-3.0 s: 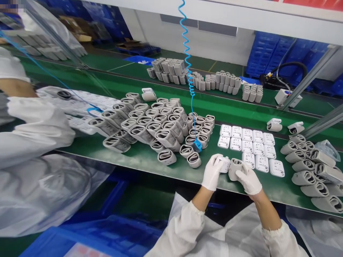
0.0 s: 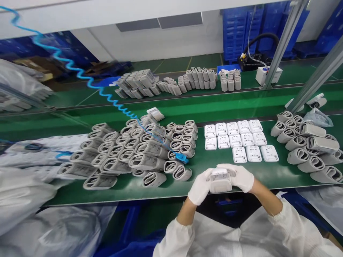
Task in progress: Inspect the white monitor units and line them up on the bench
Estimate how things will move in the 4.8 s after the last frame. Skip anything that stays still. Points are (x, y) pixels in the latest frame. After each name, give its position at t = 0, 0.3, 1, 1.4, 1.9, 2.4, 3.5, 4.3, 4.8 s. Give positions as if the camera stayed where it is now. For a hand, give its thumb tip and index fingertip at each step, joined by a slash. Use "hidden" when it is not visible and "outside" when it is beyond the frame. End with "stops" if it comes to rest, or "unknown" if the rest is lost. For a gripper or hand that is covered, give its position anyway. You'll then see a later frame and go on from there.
white monitor unit: (219, 173) (222, 171) (224, 168) (223, 180) (212, 109) hidden (254, 104) stops
gray rolled wrist cuff: (220, 185) (223, 183) (218, 175) (216, 184) (215, 117) hidden (254, 111) stops
white monitor unit: (240, 155) (240, 155) (240, 155) (240, 155) (240, 155) (240, 155) (240, 156) (225, 165) (219, 163)
gray rolled wrist cuff: (182, 173) (182, 173) (182, 173) (182, 173) (182, 173) (182, 173) (263, 169) (238, 167) (231, 166)
left hand: (220, 177)/(221, 174) (222, 177)/(222, 173) (216, 172)/(209, 157) (226, 191)/(222, 171) (215, 184)/(214, 166) (183, 198)/(177, 187) (240, 170)/(241, 164) (222, 174)/(222, 156) (223, 165)/(215, 150)
right hand: (223, 182)/(217, 167) (222, 185)/(217, 168) (224, 172)/(220, 159) (221, 175)/(218, 167) (227, 109)/(223, 106) (218, 113)/(215, 108) (273, 161)/(264, 150) (237, 165)/(234, 156) (232, 163)/(228, 155)

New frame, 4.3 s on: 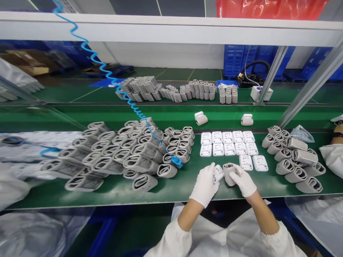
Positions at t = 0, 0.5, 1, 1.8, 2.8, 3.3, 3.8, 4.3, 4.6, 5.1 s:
white monitor unit: (218, 173) (212, 170) (207, 170) (205, 174) (215, 174) stops
gray rolled wrist cuff: (230, 174) (224, 173) (218, 173) (217, 176) (219, 179) (216, 181) (213, 184) (212, 185) (212, 186) (214, 183)
left hand: (214, 182)/(215, 164) (216, 172)/(209, 157) (204, 166)/(211, 157) (199, 172)/(211, 159) (215, 174)/(218, 165) (216, 177)/(217, 170) (215, 178)/(216, 174) (214, 179)/(213, 174) (213, 179)/(214, 174) (214, 177)/(213, 169)
right hand: (229, 172)/(227, 164) (225, 169)/(222, 163) (217, 174)/(218, 164) (215, 176)/(216, 168) (219, 183)/(215, 172) (223, 177)/(219, 166) (221, 174)/(216, 168) (218, 182)/(214, 168) (214, 183)/(213, 167) (213, 177)/(214, 165)

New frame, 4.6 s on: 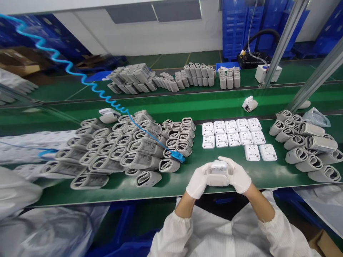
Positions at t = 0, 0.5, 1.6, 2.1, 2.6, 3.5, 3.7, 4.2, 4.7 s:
white monitor unit: (219, 167) (220, 168) (216, 171) hidden hidden (279, 100) stops
gray rolled wrist cuff: (218, 179) (220, 180) (208, 171) hidden hidden (277, 108) stops
gray rolled wrist cuff: (148, 178) (148, 178) (148, 178) (148, 178) (148, 178) (155, 178) (157, 178) (176, 172) (189, 171)
left hand: (218, 172)/(219, 166) (219, 170)/(217, 161) (221, 180)/(210, 157) (211, 173)/(202, 156) (176, 189)/(164, 181) (163, 178)/(157, 171) (163, 175)/(152, 167) (177, 175)/(177, 171) (180, 174)/(183, 165)
right hand: (219, 177)/(218, 160) (218, 170)/(218, 157) (215, 164)/(211, 163) unknown

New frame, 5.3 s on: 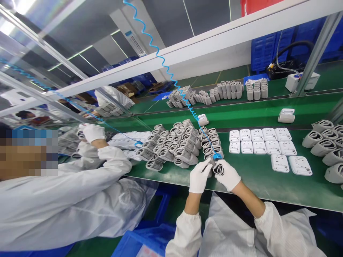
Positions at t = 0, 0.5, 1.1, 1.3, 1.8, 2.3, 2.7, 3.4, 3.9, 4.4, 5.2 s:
white monitor unit: (280, 163) (280, 163) (280, 163) (280, 163) (280, 163) (280, 163) (280, 163) (269, 182) (256, 171) (243, 170) (243, 172)
gray rolled wrist cuff: (219, 170) (220, 169) (218, 174) (221, 172) (245, 177) (271, 185) (293, 184) (293, 183) (272, 178) (255, 172) (251, 174)
left hand: (209, 164)/(211, 159) (207, 162)/(211, 156) (207, 161)/(205, 152) (205, 165)/(199, 154) (225, 191)/(227, 180) (267, 193)/(264, 170) (282, 195)/(286, 168) (264, 189)/(267, 172) (256, 178)/(253, 159) (237, 163)/(247, 157) (239, 168)/(244, 158)
right hand: (216, 175)/(214, 168) (217, 176)/(216, 165) (219, 174)/(219, 164) (221, 170)/(221, 161) (249, 182)/(244, 167) (281, 197)/(273, 175) (302, 184)/(285, 171) (299, 178)/(288, 171) (273, 175)/(267, 166) (252, 172)/(252, 163) (244, 178)/(247, 166)

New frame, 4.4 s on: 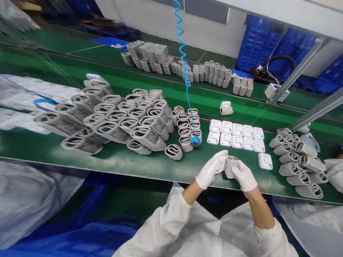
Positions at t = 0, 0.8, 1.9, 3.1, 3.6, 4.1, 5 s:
white monitor unit: (220, 164) (218, 167) (214, 174) (216, 178) (221, 164) (232, 168) (242, 106)
gray rolled wrist cuff: (232, 167) (223, 171) (213, 187) (211, 192) (223, 175) (228, 170) (242, 113)
left hand: (218, 157)/(226, 151) (219, 163)/(223, 152) (223, 175)/(222, 174) (223, 175)/(222, 174) (218, 163)/(218, 162) (220, 176)/(215, 149) (218, 168)/(221, 153)
right hand: (231, 167)/(229, 158) (220, 173)/(223, 161) (225, 184)/(215, 174) (217, 182)/(217, 166) (227, 165)/(223, 155) (224, 160)/(224, 150) (236, 103)/(233, 101)

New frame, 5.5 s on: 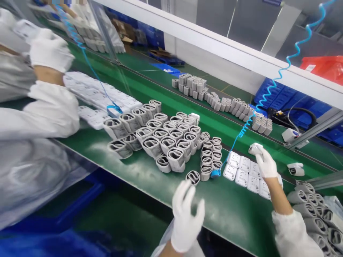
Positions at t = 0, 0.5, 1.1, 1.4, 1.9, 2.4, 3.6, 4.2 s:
white monitor unit: (257, 146) (305, 173) stops
gray rolled wrist cuff: (254, 151) (305, 179) stops
white monitor unit: (283, 220) (283, 220) (282, 220) (274, 232) (247, 226) (246, 219) (244, 208) (246, 211)
gray rolled wrist cuff: (192, 178) (198, 205) outside outside (269, 234) (266, 230) (251, 216) (249, 215)
left hand: (198, 198)/(197, 185) (201, 215)/(200, 211) (276, 236)/(288, 233) (268, 241)/(270, 241) (241, 237)/(247, 227) (242, 226)/(249, 210) (245, 201)/(249, 192) (246, 209)/(254, 197)
right hand: (257, 155)/(256, 147) (237, 234)/(239, 208) outside/(295, 238) outside/(298, 242) (283, 230)/(269, 215) (277, 229)/(266, 211) (254, 217)/(251, 202) (250, 217)/(249, 203)

